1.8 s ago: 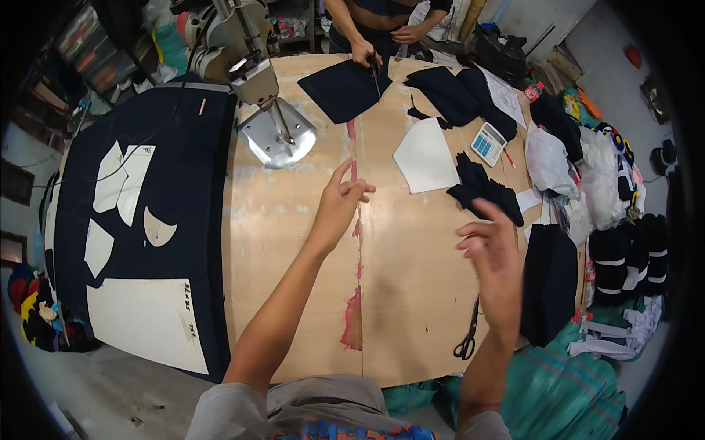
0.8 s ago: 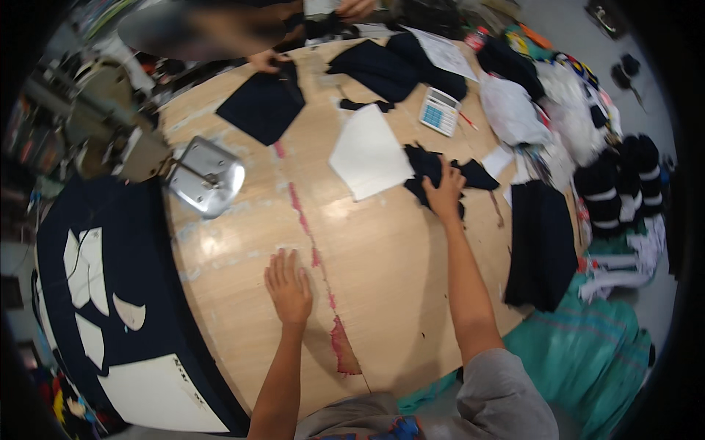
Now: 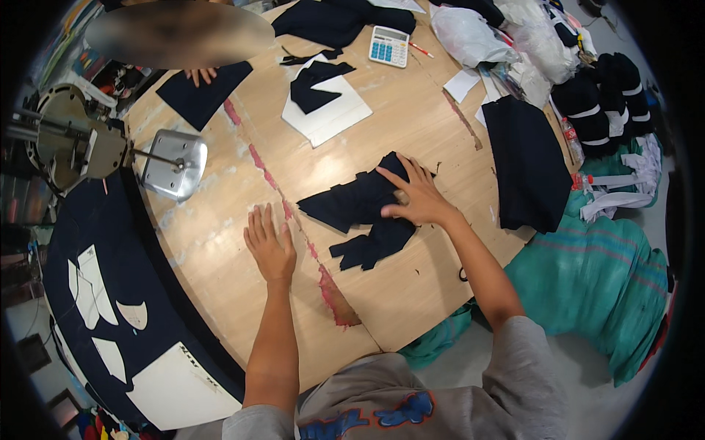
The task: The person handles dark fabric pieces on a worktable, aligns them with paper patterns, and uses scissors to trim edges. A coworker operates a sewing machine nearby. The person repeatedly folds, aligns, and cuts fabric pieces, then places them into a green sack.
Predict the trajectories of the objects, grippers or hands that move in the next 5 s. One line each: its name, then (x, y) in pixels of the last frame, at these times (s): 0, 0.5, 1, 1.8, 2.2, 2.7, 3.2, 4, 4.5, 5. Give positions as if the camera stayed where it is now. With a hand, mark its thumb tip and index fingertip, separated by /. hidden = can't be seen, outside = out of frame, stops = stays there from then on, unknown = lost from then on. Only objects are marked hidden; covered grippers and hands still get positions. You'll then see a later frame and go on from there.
bunch of dark fabric scraps: (366, 211) (323, 233) (291, 226) (461, 364) (449, 356) (445, 317) (430, 337) hidden hidden hidden
small green woven sack: (438, 339) (438, 339) (438, 339) (438, 339) (430, 324) (435, 331) (440, 334) (433, 330) stops
left hand: (284, 226)/(269, 207) (293, 237)/(290, 217) (262, 232)/(259, 220) (419, 361)/(421, 357) (409, 330)/(408, 316) (405, 335)/(403, 335) (404, 370)/(402, 370) (365, 376)/(366, 370) unknown
right hand: (383, 215)/(380, 170) (324, 257)/(312, 213) (299, 243)/(292, 222) (449, 372)/(464, 370) (438, 366)/(440, 362) (433, 321)/(447, 325) (425, 353)/(440, 348) (425, 358)/(427, 353) outside unknown

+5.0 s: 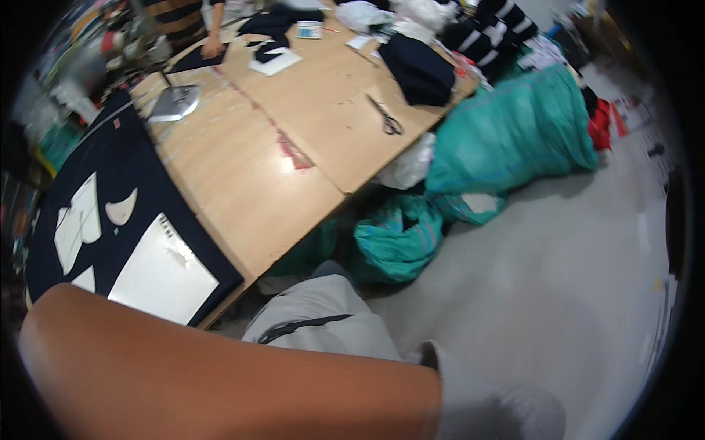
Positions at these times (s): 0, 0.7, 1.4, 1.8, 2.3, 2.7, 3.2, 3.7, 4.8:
large white shirt body pattern: (163, 275) (163, 275) (163, 275) (163, 275) (163, 275) (140, 314) (140, 330) (103, 387) (90, 437)
white sleeve pattern marked XXL: (85, 279) (85, 279) (85, 279) (85, 279) (85, 279) (85, 279) (85, 279) (85, 279) (88, 206)
white sleeve pattern marked 3XL: (88, 209) (88, 209) (88, 209) (88, 209) (88, 209) (88, 209) (88, 209) (88, 209) (97, 186)
left hand: outside/(358, 409) (279, 250)/(282, 250) (254, 161)/(234, 156) (256, 161)/(234, 156) (226, 275)/(239, 276) (174, 345)/(177, 346) (159, 350)/(163, 351) (122, 436)/outside unknown

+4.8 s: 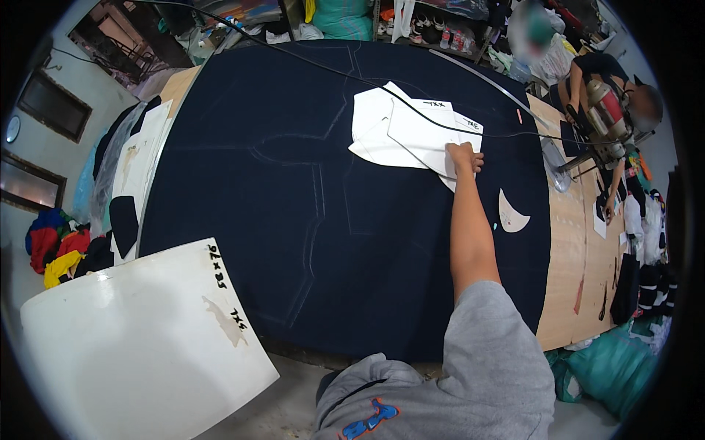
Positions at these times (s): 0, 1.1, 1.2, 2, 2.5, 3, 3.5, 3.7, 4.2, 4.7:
large white shirt body pattern: (143, 341) (246, 332) (251, 331) (444, 348) (409, 330) (385, 315) stops
white sleeve pattern marked XXL: (421, 130) (413, 200) (419, 205) (628, 320) (453, 207) (386, 130) (403, 140) (381, 200) (210, 229) (165, 195)
white sleeve pattern marked 3XL: (463, 137) (394, 245) (400, 256) (603, 329) (438, 274) (384, 179) (370, 199) (338, 270) (179, 306) (134, 260)
white sleeve pattern marked XL: (372, 112) (372, 112) (372, 112) (372, 112) (372, 112) (342, 142) (338, 166) (292, 230) (146, 269) (123, 259)
left hand: outside (191, 418)/(174, 402) (191, 417)/(175, 402) (448, 405)/(447, 394) (467, 383)/(469, 374) (323, 360)/(327, 353) (268, 328)/(267, 314) (258, 300)/(272, 282) (171, 262)/(180, 251) (140, 234)/(144, 222)
right hand: (448, 147)/(463, 146) (432, 229)/(427, 215) (436, 237)/(431, 222) (611, 329)/(615, 308) (483, 224)/(477, 209) (414, 136)/(417, 133) (422, 168)/(419, 161) (409, 236)/(412, 216) (224, 271)/(246, 232) (163, 198)/(176, 180)

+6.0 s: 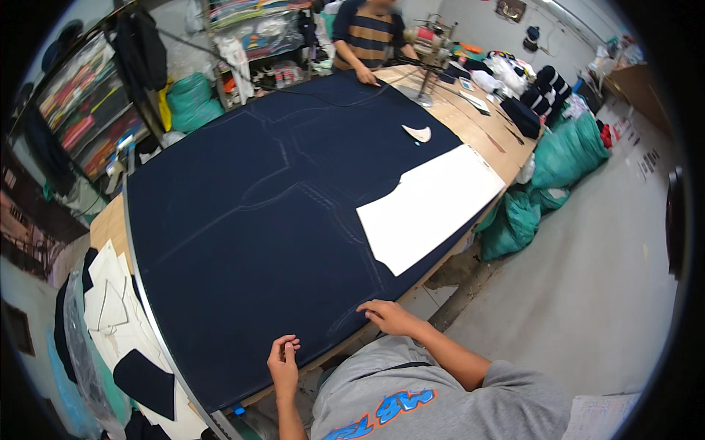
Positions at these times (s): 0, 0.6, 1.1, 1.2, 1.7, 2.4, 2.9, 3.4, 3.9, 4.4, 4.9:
large white shirt body pattern: (430, 207) (430, 207) (430, 207) (430, 207) (444, 190) (450, 187) (454, 188) (469, 183) (480, 171) (462, 191) (470, 186)
left hand: (289, 343)/(293, 337) (394, 308)/(394, 306) (407, 284)/(399, 296) (405, 284)/(392, 300) (403, 288)/(390, 302) (404, 296)/(409, 296) (430, 268)/(430, 267) (441, 256)/(440, 255) (445, 239)/(434, 247) (442, 243)/(424, 262) (443, 250)/(437, 253)
right hand: (368, 313)/(360, 308) (469, 265)/(462, 264) (507, 207)/(503, 204) (505, 196)/(502, 194) (482, 177)/(477, 186) (482, 176)/(475, 186) (481, 176)/(478, 183) (487, 179)/(483, 175) (488, 179)/(481, 172) (487, 179)/(480, 175) (482, 181)/(479, 176)

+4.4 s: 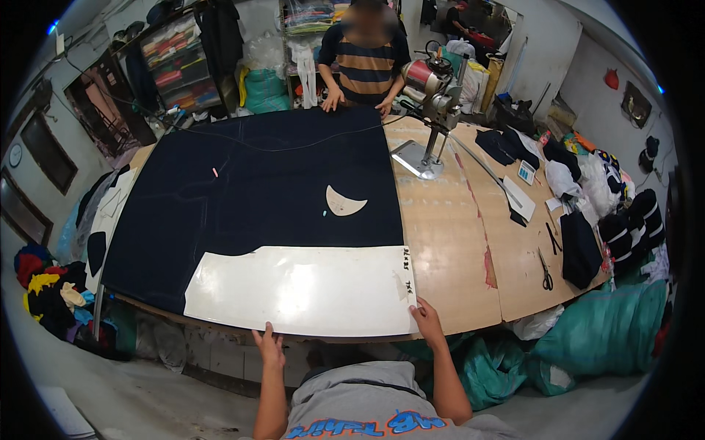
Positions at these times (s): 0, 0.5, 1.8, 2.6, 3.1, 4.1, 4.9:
large white shirt body pattern: (303, 291) (304, 293) (307, 288) (334, 294) (331, 293) (304, 289) (304, 289)
left hand: (269, 322)/(254, 324) (268, 330)/(269, 329) (261, 321)/(266, 331) (391, 338)/(396, 317) (383, 333)/(397, 311) (312, 365)/(306, 367) (280, 371)/(282, 373)
right hand: (413, 309)/(415, 298) (413, 307)/(416, 298) (410, 302)/(414, 293) (409, 338)/(409, 332) (418, 347)/(415, 342) (599, 404)/(611, 390) (382, 313)/(382, 303)

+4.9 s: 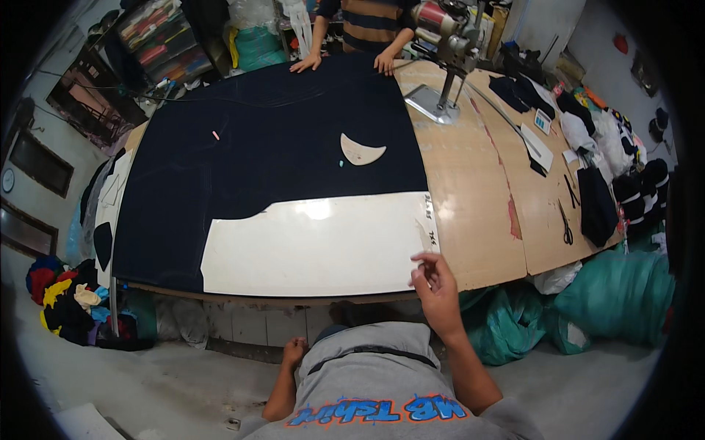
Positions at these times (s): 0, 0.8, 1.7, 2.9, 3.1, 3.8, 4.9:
left hand: (303, 337)/(305, 339) (288, 315)/(291, 318) (284, 327)/(287, 329) (352, 328)/(351, 328) (354, 331)/(351, 331) (351, 319)/(346, 318) (323, 346)/(320, 350)
right hand: (416, 271)/(414, 260) (408, 342)/(409, 341) (409, 348)/(408, 341) (456, 328)/(455, 325) (461, 330)/(458, 327) (488, 278)/(477, 282) (485, 261)/(480, 272)

